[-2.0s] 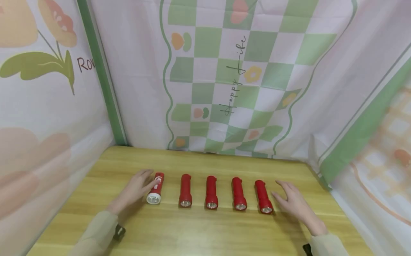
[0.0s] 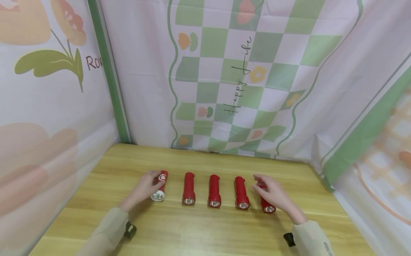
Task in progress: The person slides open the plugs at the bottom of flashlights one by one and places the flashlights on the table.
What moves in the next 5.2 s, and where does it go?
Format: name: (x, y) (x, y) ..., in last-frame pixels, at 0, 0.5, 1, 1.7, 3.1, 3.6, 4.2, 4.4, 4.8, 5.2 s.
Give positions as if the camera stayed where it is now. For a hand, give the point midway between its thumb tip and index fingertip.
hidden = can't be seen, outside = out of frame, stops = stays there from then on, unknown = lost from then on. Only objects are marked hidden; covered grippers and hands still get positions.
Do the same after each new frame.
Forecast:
right hand: (262, 180) (255, 179) (246, 177) (237, 176) (219, 176) (214, 175) (207, 174) (204, 174) (198, 175) (192, 177)

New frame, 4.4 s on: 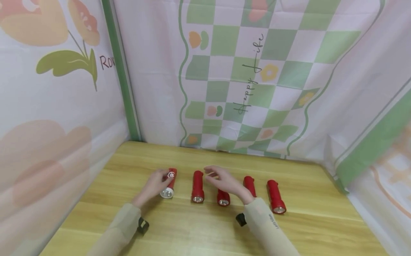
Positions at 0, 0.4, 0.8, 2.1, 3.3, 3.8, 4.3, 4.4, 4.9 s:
red flashlight with white rim and logo: (170, 183) (170, 183) (170, 183) (170, 183) (169, 183) (168, 184) (170, 179) (171, 178) (173, 175)
right hand: (213, 173) (207, 174) (202, 175) (186, 181) (175, 187) (175, 189) (179, 182) (180, 181) (180, 179)

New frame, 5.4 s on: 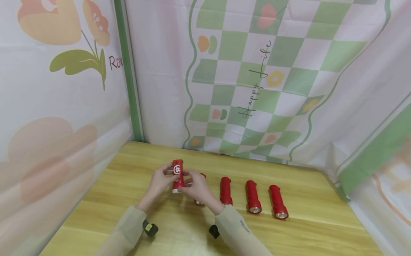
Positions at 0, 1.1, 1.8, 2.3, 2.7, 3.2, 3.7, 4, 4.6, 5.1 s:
red flashlight with white rim and logo: (178, 176) (189, 180) (194, 183) (195, 185) (197, 186) (199, 188) (202, 190) stops
left hand: (185, 170) (195, 173) (200, 175) (201, 177) (200, 175) (202, 175) (205, 178) stops
right hand: (188, 180) (200, 181) (200, 183) (202, 185) (204, 186) (206, 188) (209, 190) stops

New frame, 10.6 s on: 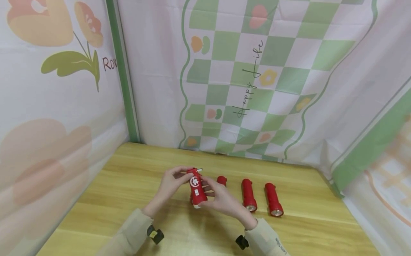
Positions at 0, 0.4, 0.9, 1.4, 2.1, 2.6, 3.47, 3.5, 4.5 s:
red flashlight with white rim and logo: (196, 188) (194, 187) (193, 186) (188, 184) (183, 182) (180, 182) (176, 183) stops
left hand: (202, 172) (199, 170) (197, 170) (194, 168) (191, 166) (189, 167) (185, 168) stops
right hand: (206, 189) (206, 191) (204, 191) (199, 190) (192, 188) (189, 188) (183, 189) (183, 190) (180, 191)

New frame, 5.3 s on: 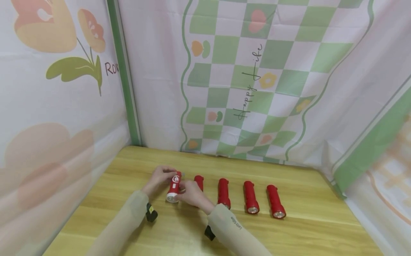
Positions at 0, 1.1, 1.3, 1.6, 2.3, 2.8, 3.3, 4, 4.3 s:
left hand: (185, 174) (184, 174) (184, 174) (184, 173) (192, 168) (200, 169) (205, 172) (208, 179) (208, 182)
right hand: (182, 194) (183, 194) (183, 193) (185, 191) (197, 184) (204, 184) (208, 185) (210, 189) (209, 191)

